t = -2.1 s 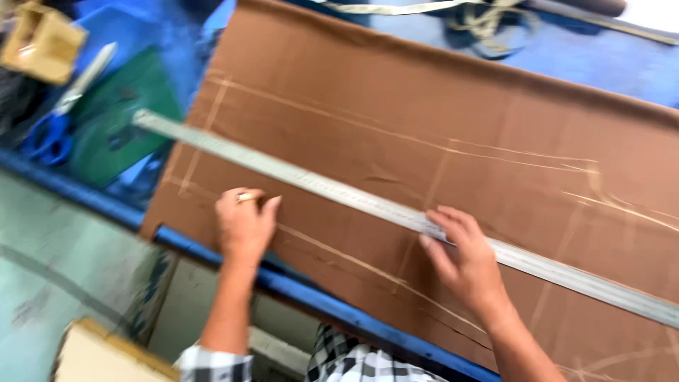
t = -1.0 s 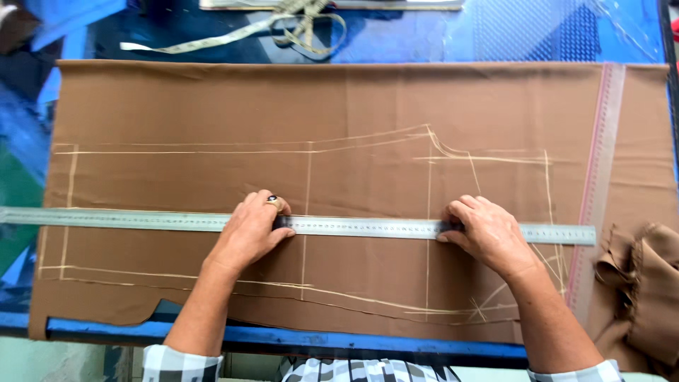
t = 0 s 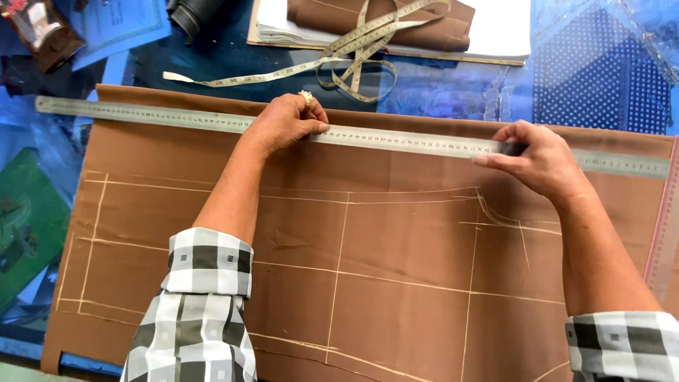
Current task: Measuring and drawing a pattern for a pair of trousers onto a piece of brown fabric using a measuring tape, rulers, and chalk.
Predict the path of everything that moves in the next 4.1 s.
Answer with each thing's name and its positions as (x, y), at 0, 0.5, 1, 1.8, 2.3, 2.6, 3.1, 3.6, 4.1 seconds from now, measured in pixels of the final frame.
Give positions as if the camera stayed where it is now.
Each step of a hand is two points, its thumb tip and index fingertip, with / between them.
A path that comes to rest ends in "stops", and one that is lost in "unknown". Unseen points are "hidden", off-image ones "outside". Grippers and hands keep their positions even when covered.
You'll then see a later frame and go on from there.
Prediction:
long steel ruler: (345, 136) (333, 118) stops
left hand: (324, 131)/(323, 132) (329, 182)/(330, 177) (323, 210)/(320, 203) (317, 194)/(309, 196) (326, 217)/(323, 211) (341, 218)/(339, 212) (360, 236)/(358, 228) (400, 327)/(401, 326) (425, 371)/(411, 369)
right hand: (483, 156)/(498, 148) (487, 181)/(502, 155) (432, 288)/(460, 258) (423, 262)/(413, 237) (479, 274)/(479, 247) (568, 272)/(570, 252) (583, 279)/(576, 246) (565, 378)/(561, 338) outside/(571, 369)

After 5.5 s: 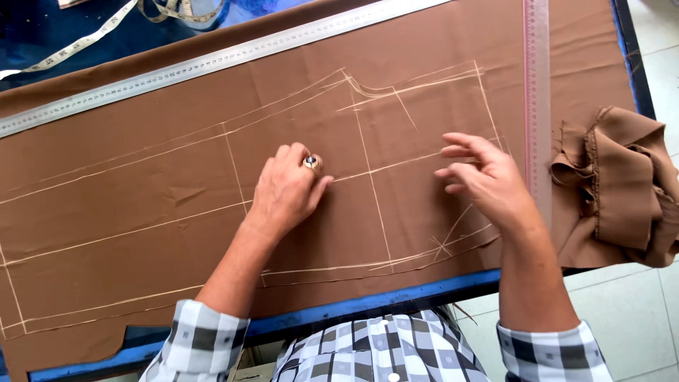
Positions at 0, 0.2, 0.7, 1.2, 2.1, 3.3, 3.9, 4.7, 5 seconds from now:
clear pink plastic ruler: (537, 117) (537, 117) (537, 117) hidden hidden (533, 125) (529, 132) (478, 160) (356, 195)
left hand: (326, 185)/(314, 175) (304, 152)/(289, 147) (302, 186)/(286, 183) (55, 242)/(81, 223) outside (489, 225)/(494, 181) (461, 207)/(450, 160) (500, 213)/(493, 168) (315, 218)/(288, 201)
right hand: (465, 164)/(459, 133) (466, 135)/(462, 101) (435, 140)/(429, 119) (260, 198)/(256, 177) (10, 279)/outside (528, 230)/(558, 208) (547, 268)/(537, 275) (538, 291)/(547, 288) (471, 247)/(481, 216)

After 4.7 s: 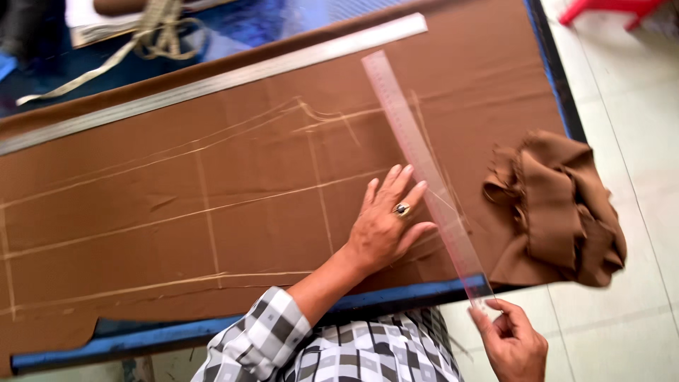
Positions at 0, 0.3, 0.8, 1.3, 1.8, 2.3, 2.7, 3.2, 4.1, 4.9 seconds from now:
clear pink plastic ruler: (426, 180) (304, 211) (169, 240) (188, 226) (203, 214) (215, 205) (227, 210) (255, 213) (422, 192) (438, 186)
yellow tailor's chalk: hidden hidden hidden hidden outside (322, 190) (364, 212) (472, 216) (470, 295) (481, 296)
small folded brown fabric piece: (133, 4) (133, 4) (133, 4) (133, 4) outside outside outside outside outside hidden
left hand: (426, 227)/(416, 185) (252, 225)/(227, 207) (176, 255)/(175, 247) (222, 43)/(218, 35) outside (254, 214)/(251, 199) (263, 217)/(252, 203) (265, 216)/(253, 200) (421, 205)/(408, 151) (437, 204)/(430, 154)
right hand: (476, 308)/(486, 305) (408, 261)/(417, 231) (290, 171)/(292, 146) (246, 25)/(246, 19) outside (311, 185)/(317, 189) (363, 212)/(364, 209) (475, 214)/(470, 214) (467, 296)/(468, 291) (480, 296)/(479, 294)

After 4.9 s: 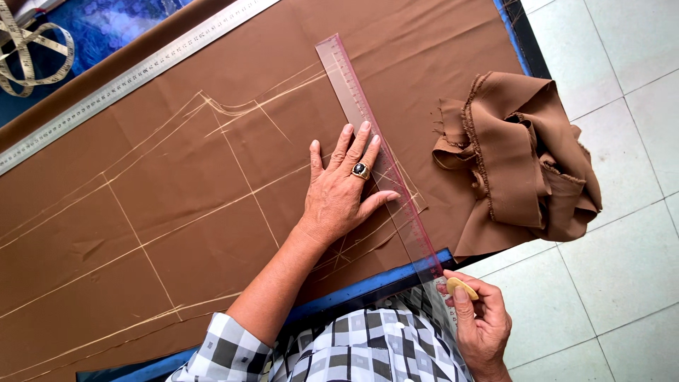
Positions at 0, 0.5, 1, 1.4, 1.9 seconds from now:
yellow tailor's chalk: (462, 289) (439, 218) (443, 239) (370, 58) (345, 35)
left hand: (397, 195)/(378, 139) (401, 193)/(381, 138) (400, 191)/(380, 132) (384, 168)/(364, 103) (387, 168)/(359, 98)
right hand: (460, 290)/(460, 286) (439, 228)/(449, 214) (437, 236)/(439, 227) (370, 64)/(375, 46) (348, 38)/(348, 27)

